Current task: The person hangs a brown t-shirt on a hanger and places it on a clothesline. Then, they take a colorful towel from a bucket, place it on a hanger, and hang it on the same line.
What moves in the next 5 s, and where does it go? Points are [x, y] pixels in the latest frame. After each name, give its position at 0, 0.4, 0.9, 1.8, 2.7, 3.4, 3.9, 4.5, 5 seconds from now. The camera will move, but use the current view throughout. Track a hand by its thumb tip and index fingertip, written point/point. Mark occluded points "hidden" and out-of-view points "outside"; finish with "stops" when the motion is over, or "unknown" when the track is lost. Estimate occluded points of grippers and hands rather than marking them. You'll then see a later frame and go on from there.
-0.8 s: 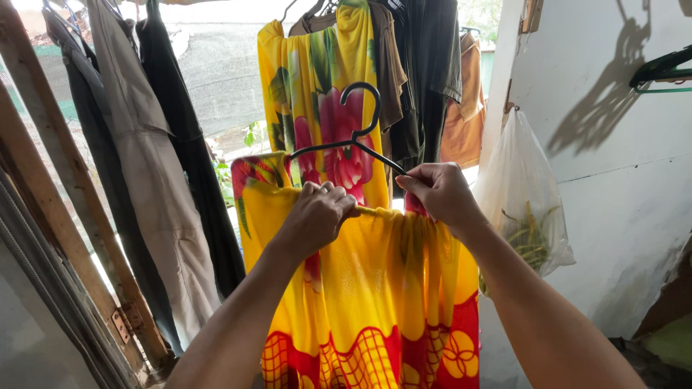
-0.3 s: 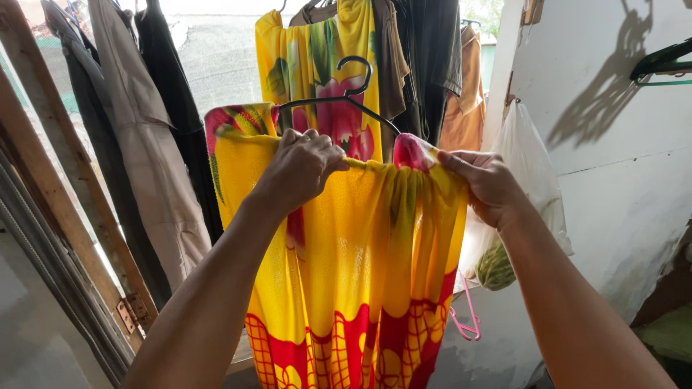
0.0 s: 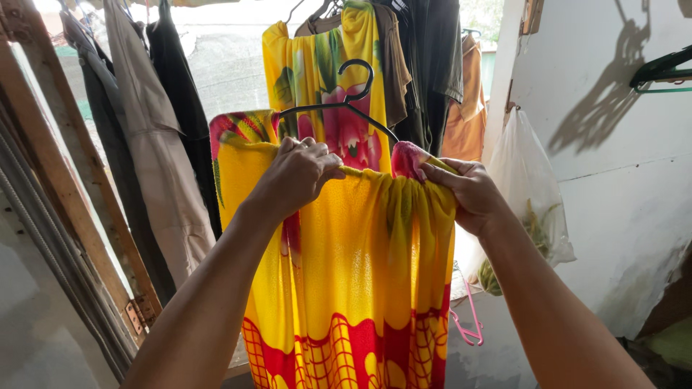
yellow and red patterned towel: [344, 259] [340, 277] [332, 253] [282, 182] [300, 137] [295, 121] [295, 124] [291, 133] [293, 131]
black plastic hanger: [346, 104] [320, 123] [304, 96] [253, 40] [288, 9] [281, 1] [279, 14] hidden hidden
left hand: [344, 175]/[340, 166] [324, 199]/[323, 188] [316, 175]/[320, 165] [291, 225]/[296, 219] [274, 111]/[268, 118] [272, 105]/[263, 94] [297, 134]/[264, 126] [278, 171]/[249, 157] [266, 190]/[256, 170]
right hand: [429, 164]/[419, 164] [418, 163]/[402, 169] [401, 137]/[394, 149] [322, 75]/[324, 90] [314, 32]/[317, 43] [302, 17]/[306, 23] [295, 62]/[311, 64] [341, 157]/[339, 155] [347, 162]/[344, 151]

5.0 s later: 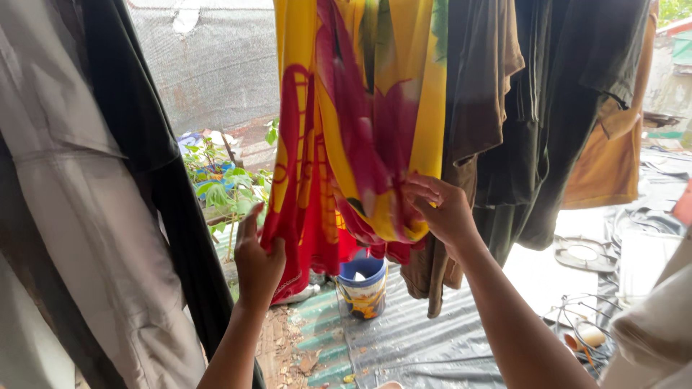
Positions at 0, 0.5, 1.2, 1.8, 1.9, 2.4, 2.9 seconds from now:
yellow and red patterned towel: [324, 151] [364, 165] [364, 165] hidden hidden hidden hidden
left hand: [276, 237]/[261, 205] [455, 323]/[467, 268] outside unknown
right hand: [412, 200]/[407, 179] [461, 338]/[444, 300] outside unknown

